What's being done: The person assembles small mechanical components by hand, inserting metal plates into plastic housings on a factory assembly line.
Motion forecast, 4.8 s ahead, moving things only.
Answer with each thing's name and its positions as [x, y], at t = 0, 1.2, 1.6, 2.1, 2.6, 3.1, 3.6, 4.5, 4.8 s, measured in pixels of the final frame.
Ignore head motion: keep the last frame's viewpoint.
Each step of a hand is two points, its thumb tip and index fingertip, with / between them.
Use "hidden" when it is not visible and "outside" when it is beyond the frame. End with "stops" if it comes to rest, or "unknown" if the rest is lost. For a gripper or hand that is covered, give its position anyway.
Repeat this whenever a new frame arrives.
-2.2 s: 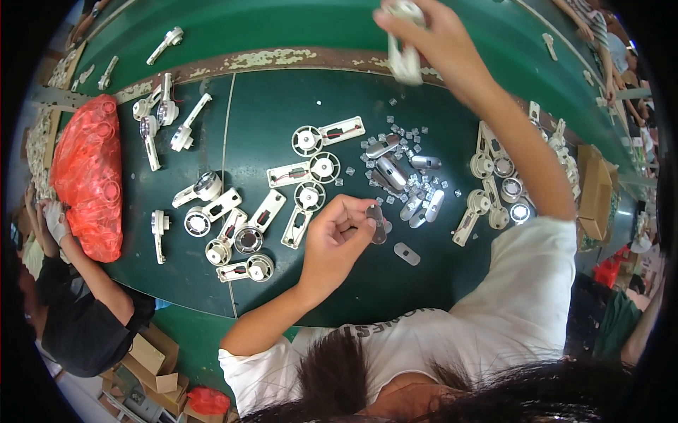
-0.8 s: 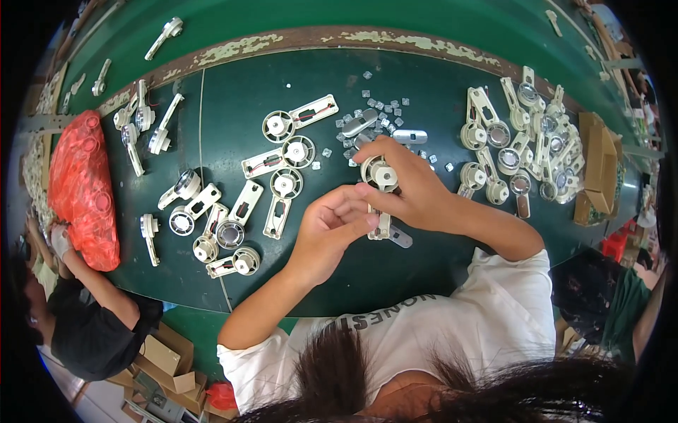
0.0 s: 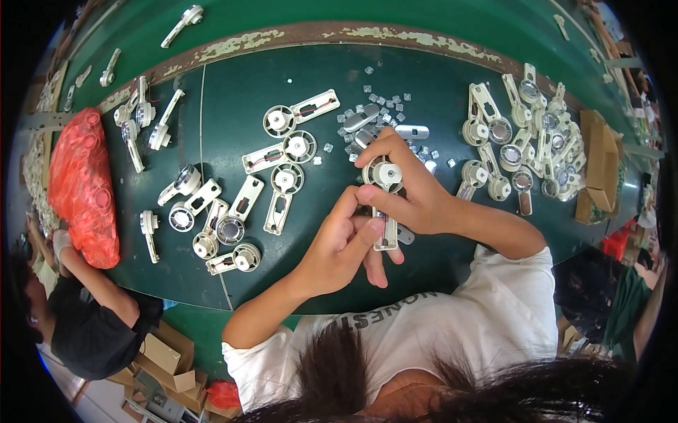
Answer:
white plastic fan housing: [385, 201] [386, 188] [384, 184] outside hidden hidden hidden hidden hidden
oval metal plate: hidden hidden hidden [372, 205] [371, 211] [354, 203] [359, 195] [372, 202] [367, 209]
left hand: [379, 220]/[384, 206] [383, 239]/[388, 206] [386, 240]/[389, 189] [369, 211]/[362, 186] [360, 230]/[361, 208] [352, 216]/[350, 199] [355, 211]/[349, 197] [366, 206]/[366, 190] [364, 206]/[362, 196]
right hand: [366, 195]/[362, 167] [384, 194]/[371, 161] [386, 184]/[368, 155] outside [372, 110]/[366, 98] [402, 178]/[411, 178] [383, 212]/[381, 205] [380, 208]/[382, 199] [397, 77]/[395, 58]

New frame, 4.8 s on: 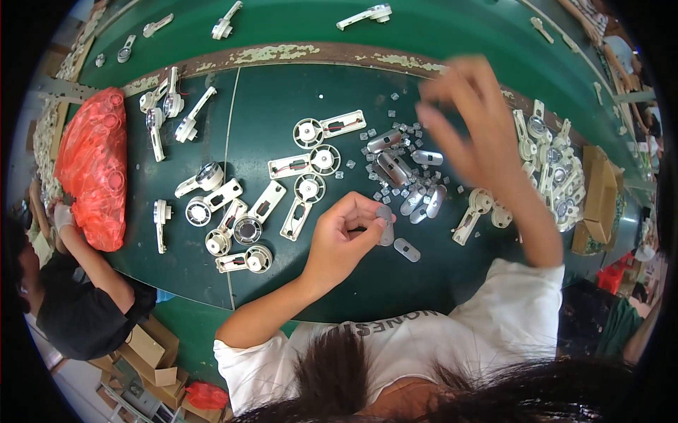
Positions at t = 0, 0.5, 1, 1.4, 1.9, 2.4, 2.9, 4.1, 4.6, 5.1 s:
white plastic fan housing: [366, 16] [418, 8] [448, 225] [434, 218] [424, 222] [409, 216] [407, 215] [404, 199] [411, 193] [414, 204]
oval metal plate: [385, 225] [385, 228] [394, 230] [396, 233] [395, 236] hidden hidden hidden hidden hidden
left hand: [382, 222]/[381, 213] [383, 222]/[390, 209] [388, 224]/[399, 208] [393, 234]/[400, 208] [392, 235]/[395, 214] [388, 231]/[398, 215] [390, 232]/[401, 220] [384, 226]/[359, 172] [396, 234]/[391, 197] [397, 254]/[378, 245]
right hand: [430, 108]/[431, 91] outside [415, 227]/[422, 198] [408, 199]/[414, 193] [398, 209]/[405, 200] [391, 198]/[398, 190] [389, 199]/[396, 190] [397, 204]/[388, 176] [404, 196]/[404, 173] [409, 210]/[407, 185]

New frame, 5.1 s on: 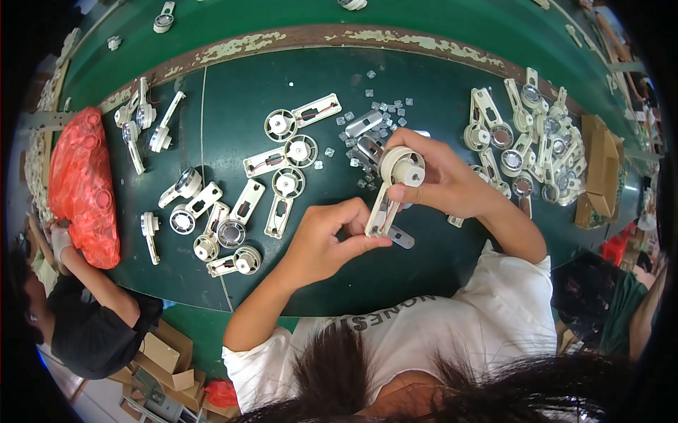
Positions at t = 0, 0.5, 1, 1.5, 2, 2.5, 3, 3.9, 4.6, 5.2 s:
white plastic fan housing: [393, 190] [393, 202] [392, 192] [388, 188] [392, 179] [387, 183] [398, 181] [405, 190] [404, 114] hidden
white plastic fan housing: [353, 3] [353, 3] [353, 3] [353, 3] [353, 3] [353, 3] [353, 3] [353, 3] [353, 3] [514, 24]
left hand: [384, 242]/[363, 234] [390, 258]/[365, 248] [384, 248]/[378, 231] [384, 237]/[391, 191] [391, 237]/[382, 221] [385, 235]/[386, 200] [385, 227]/[386, 191] [399, 251]/[378, 234] [392, 230]/[333, 157] [350, 187]/[343, 137]
right hand: [389, 197]/[386, 169] [392, 207]/[387, 177] [390, 192]/[388, 172] [386, 187]/[386, 167] [388, 182]/[386, 154] [385, 187]/[382, 162] [398, 192]/[399, 153] [414, 191]/[399, 160] [399, 107]/[395, 72] [495, 33]/[502, 15]

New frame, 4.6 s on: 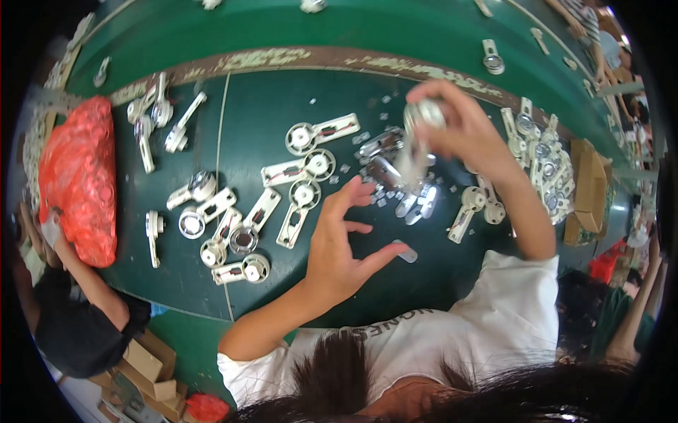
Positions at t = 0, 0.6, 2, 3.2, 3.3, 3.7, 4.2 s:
white plastic fan housing: [492, 57] [513, 58] [476, 137] stops
oval metal plate: hidden hidden hidden [381, 213] [381, 213] [376, 220] [398, 226]
left hand: [401, 245]/[355, 174] [362, 205]/[362, 157] outside/[351, 419] [377, 219]/[382, 212] [376, 218]/[381, 212] [381, 226]/[378, 217] [391, 235]/[394, 220]
right hand: [416, 133]/[412, 101] [496, 65]/[504, 49] [435, 159]/[431, 147] [432, 136]/[433, 132] [431, 170]/[437, 163] [411, 236]/[414, 222] [414, 245]/[413, 233]

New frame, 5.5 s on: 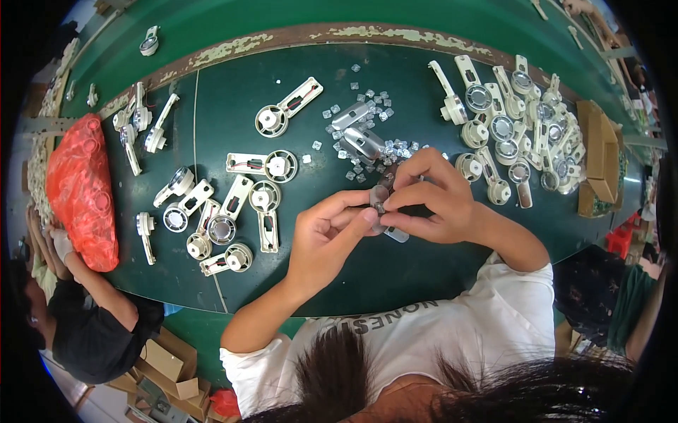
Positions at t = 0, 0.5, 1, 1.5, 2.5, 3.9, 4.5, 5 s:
white plastic fan housing: [287, 108] [287, 108] [287, 108] [287, 108] [277, 117] [397, 202] [401, 210] [403, 212]
left hand: [371, 213]/[378, 197] [371, 211]/[370, 211] [374, 214]/[374, 211] [369, 212]/[368, 211] [380, 207]/[384, 201] [379, 216]/[393, 211] [392, 235]/[403, 216] [392, 233]/[402, 211]
right hand: [387, 217]/[389, 203] [388, 209]/[390, 200] [392, 209]/[387, 204] [387, 208]/[387, 201] [289, 130]/[249, 135] [370, 193]/[380, 174] [378, 195]/[383, 179] [381, 192]/[385, 182]

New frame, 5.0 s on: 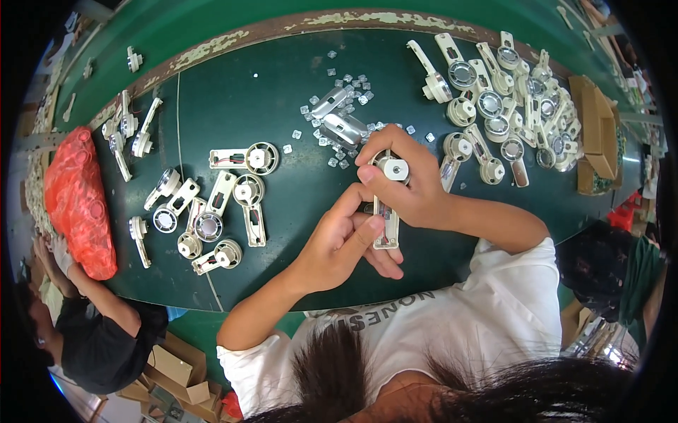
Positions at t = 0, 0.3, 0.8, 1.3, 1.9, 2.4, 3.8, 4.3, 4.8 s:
white plastic fan housing: [388, 197] [381, 123] hidden hidden hidden hidden hidden hidden hidden
oval metal plate: hidden hidden hidden [323, 148] [308, 164] [318, 169] [357, 187] [357, 182] hidden
white plastic fan housing: [133, 59] [133, 59] [133, 59] [133, 59] [133, 59] [133, 59] [133, 59] [275, 14] [376, 178]
left hand: [378, 219]/[389, 196] [367, 209]/[363, 179] [345, 193]/[344, 146] [332, 171]/[322, 153] [306, 168]/[301, 157] [311, 169]/[316, 152] [351, 184]/[358, 178] [340, 179]/[361, 172] [352, 189]/[372, 183]
right hand: [363, 177]/[367, 166] [345, 122]/[353, 109] outside [359, 113]/[350, 102] [377, 157]/[371, 141] [373, 171]/[361, 163] [253, 17]/[216, 9] outside [363, 173]/[357, 135]

